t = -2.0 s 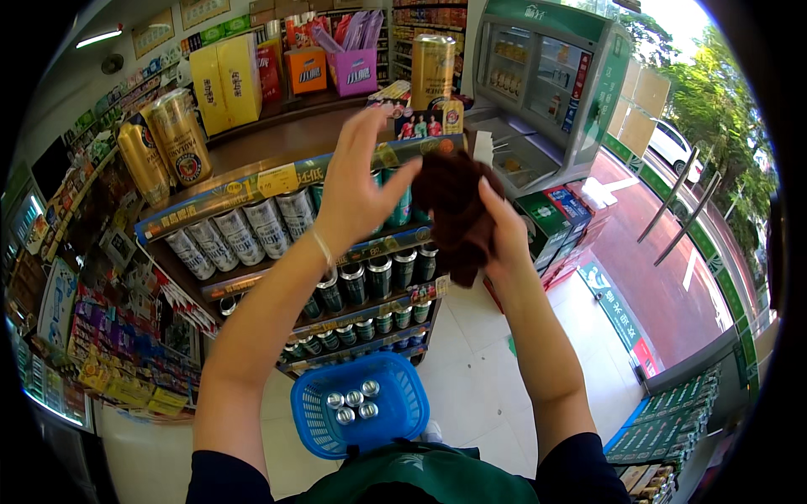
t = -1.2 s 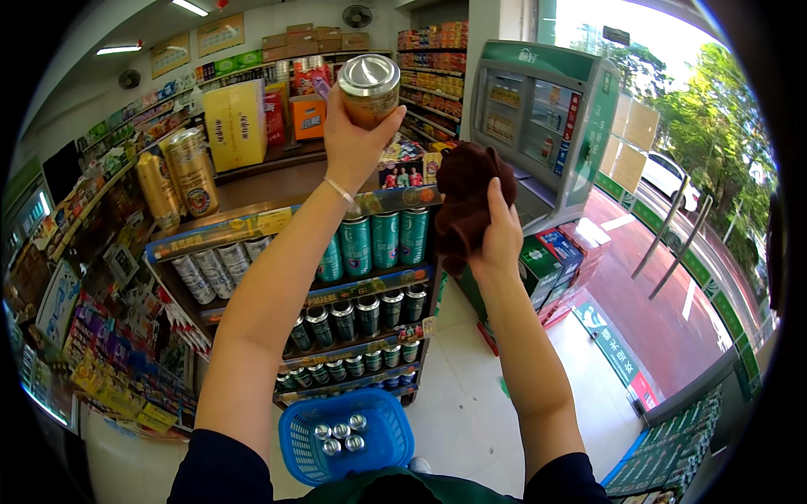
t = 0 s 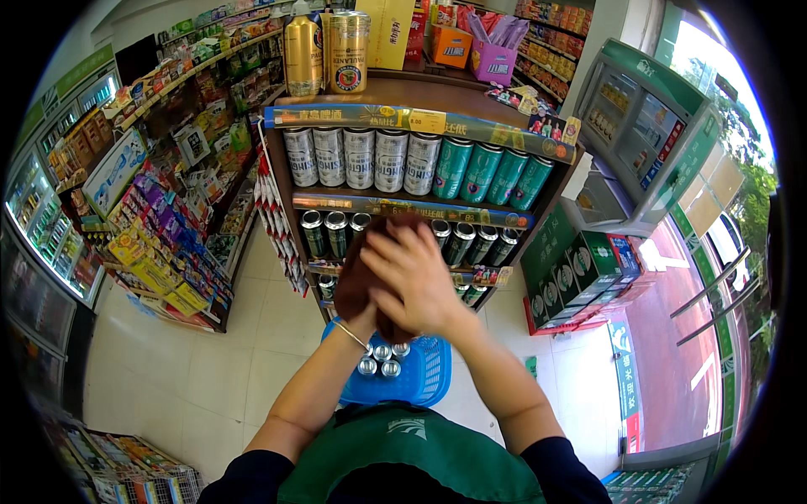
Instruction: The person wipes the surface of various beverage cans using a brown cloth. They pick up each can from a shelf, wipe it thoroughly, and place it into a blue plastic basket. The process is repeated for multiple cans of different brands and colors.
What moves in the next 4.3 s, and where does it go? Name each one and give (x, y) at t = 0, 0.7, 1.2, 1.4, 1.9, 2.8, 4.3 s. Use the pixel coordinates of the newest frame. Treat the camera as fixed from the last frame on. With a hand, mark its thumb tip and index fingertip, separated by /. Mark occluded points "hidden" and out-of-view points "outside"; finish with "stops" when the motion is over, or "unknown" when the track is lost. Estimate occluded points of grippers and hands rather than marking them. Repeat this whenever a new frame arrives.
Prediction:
brown cloth: (366, 271) (389, 237) (413, 325) (411, 334) (397, 291) (452, 336) (443, 327)
gold beer can: hidden (400, 302) (386, 273) (388, 277) (400, 292) (419, 315) (409, 366)
left hand: (371, 251)/(406, 247) (367, 250)/(392, 246) (405, 306)/(375, 260) (410, 302)/(379, 265) (417, 316)/(405, 282) (422, 333)/(412, 294) (415, 339)/(408, 319)
right hand: (379, 294)/(368, 254) (385, 240)/(400, 211) (419, 292)/(401, 286) (416, 301)/(404, 300) (388, 294)/(386, 274) (446, 317)/(440, 314) (461, 318)/(448, 314)

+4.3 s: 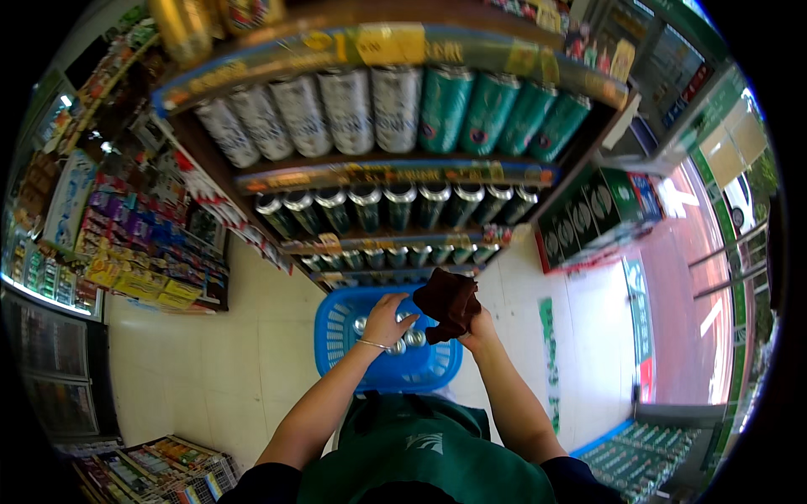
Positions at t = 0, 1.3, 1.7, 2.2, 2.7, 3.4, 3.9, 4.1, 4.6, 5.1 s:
brown cloth: (448, 302) outside (294, 79) (332, 234) (428, 199) (410, 267) (452, 283) (417, 306) (423, 330) (419, 330)
gold beer can: (250, 11) outside (283, 89) (353, 191) (394, 267) (353, 247) (368, 264) (380, 280) (375, 277) (378, 310)
left hand: (416, 318)/(406, 294) outside (247, 99)/(283, 71) (332, 227)/(360, 203) (360, 243)/(418, 247) (366, 261)/(337, 218) (399, 295)/(365, 246) (389, 289)/(377, 248) (405, 309)/(374, 261) (382, 326)/(370, 278)
right hand: (468, 290)/(452, 285) outside (283, 51)/(271, 45) (334, 257)/(318, 216) (415, 183)/(406, 163) (424, 262)/(386, 253) (461, 282)/(457, 259) (400, 318)/(396, 269) (420, 273)/(399, 269) (417, 295)/(405, 299)

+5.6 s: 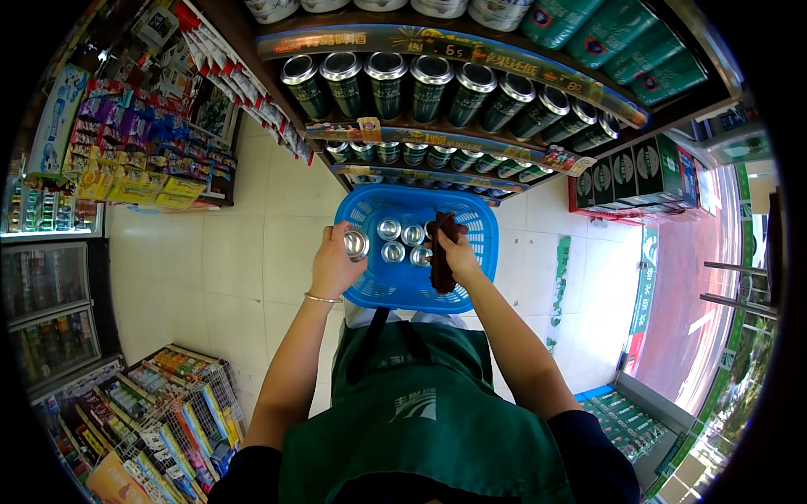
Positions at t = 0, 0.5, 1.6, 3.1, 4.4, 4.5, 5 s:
brown cloth: (443, 252) (446, 266) (521, 149) hidden hidden hidden hidden
gold beer can: (354, 244) (378, 251) (368, 255) stops
left hand: (364, 259)/(350, 224) (378, 260)/(371, 235) (475, 183)/(524, 170) unknown
right hand: (438, 229)/(433, 229) (448, 246)/(443, 243) (541, 128)/(486, 106) outside unknown

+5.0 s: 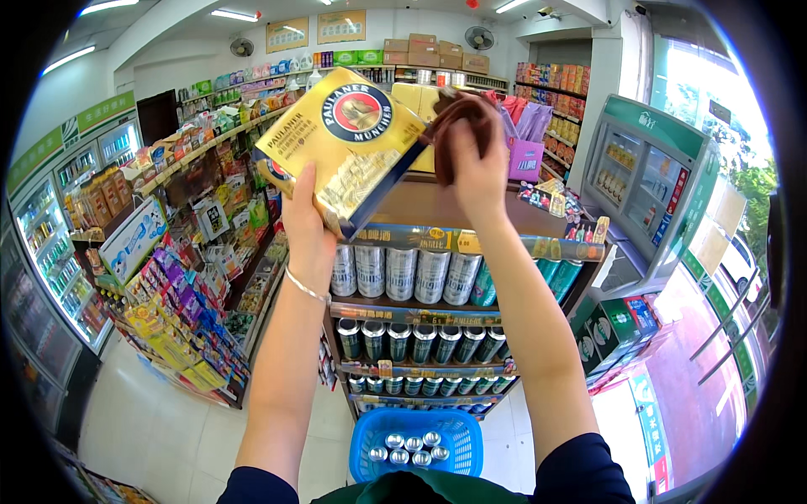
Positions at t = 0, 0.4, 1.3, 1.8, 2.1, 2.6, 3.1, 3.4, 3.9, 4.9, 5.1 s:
brown cloth: (459, 132) (478, 220) (506, 248) (517, 345) (565, 268) (509, 172) (414, 190) (359, 203) (443, 201) (384, 172) (429, 174)
yellow Paulaner beer multipack: (343, 149) (422, 300) (454, 286) (482, 279) (474, 290) (435, 279) (354, 150) (343, 133) (342, 141) (342, 146) (341, 166)
left hand: (304, 167)/(309, 155) (406, 337)/(379, 302) (430, 291)/(429, 274) (430, 293)/(455, 279) (425, 313)/(437, 293) (396, 306)/(403, 284) (319, 160)/(323, 148) (313, 137)/(315, 127) (347, 146)/(317, 140) (350, 176)/(302, 150) (377, 216)/(349, 179)
right hand: (431, 140)/(441, 108) (443, 252)/(437, 210) (510, 258)/(508, 223) (486, 346)/(535, 319) (577, 259)/(559, 246) (514, 167)/(513, 159) (361, 166)/(368, 152) (361, 204)/(341, 189) (470, 210)/(447, 202) (387, 176)/(376, 156) (434, 178)/(428, 150)

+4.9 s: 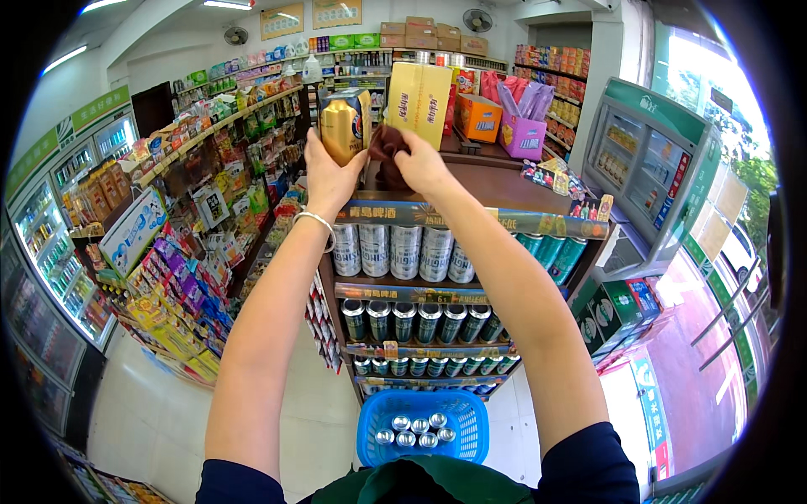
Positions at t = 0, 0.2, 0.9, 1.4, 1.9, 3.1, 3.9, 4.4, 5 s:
brown cloth: (387, 151) (433, 152) (454, 363) (472, 334) (477, 337) (462, 344) (464, 352) (425, 405) (431, 404)
yellow Paulaner beer multipack: (344, 126) (349, 150) stops
silver Tsingtao can: (435, 255) (435, 255) (435, 255) (435, 255) (436, 250) (440, 376) (427, 390) (427, 366) (436, 374)
left hand: (353, 155)/(304, 131) (382, 194)/(353, 157) (438, 346)/(439, 342) (433, 270)/(420, 239) (441, 257)/(428, 231) (443, 355)/(432, 336) (398, 354)/(427, 357) (404, 344)/(429, 347) (428, 362)/(443, 349)
right hand: (390, 155)/(379, 136) (438, 156)/(431, 128) (450, 355)/(450, 340) (484, 321)/(477, 311) (489, 323)/(480, 315) (471, 330)/(473, 302) (468, 336)/(463, 323) (418, 408)/(441, 362) (421, 370)/(433, 336)

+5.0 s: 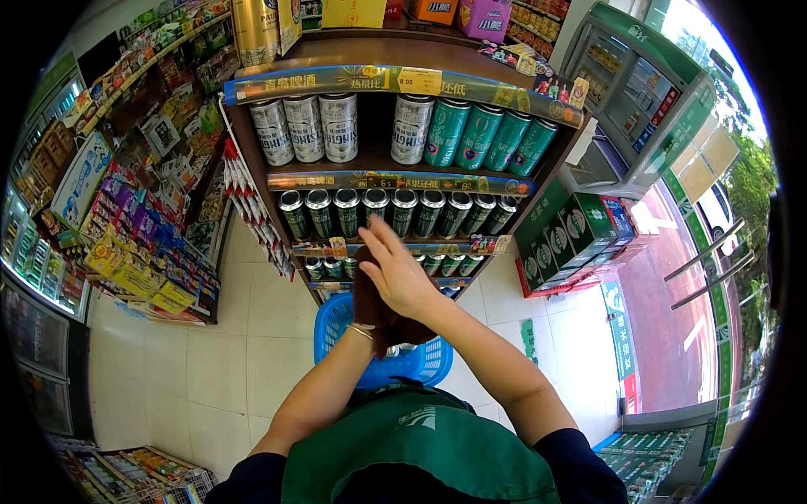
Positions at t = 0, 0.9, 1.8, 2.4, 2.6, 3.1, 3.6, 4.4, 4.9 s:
brown cloth: (380, 306) (421, 285) (423, 331) (419, 358) (426, 357) (424, 339) (440, 253) (455, 248) (393, 249)
silver Tsingtao can: (383, 271) (400, 287) (392, 306) (374, 359) (376, 366) stops
left hand: (375, 257)/(393, 242) (431, 309)/(404, 254) (403, 328)/(388, 291) (380, 378)/(373, 355) (379, 383)/(377, 360) (387, 382)/(377, 357) (405, 191)/(386, 166) (421, 158)/(393, 124) (414, 277)/(409, 244)
right hand: (366, 266)/(378, 225) (413, 268)/(403, 263) (417, 317)/(415, 311) (431, 339)/(426, 342) (435, 342)/(429, 344) (437, 326)/(428, 328) (479, 238)/(451, 227) (496, 235)/(468, 221) (402, 270)/(398, 216)

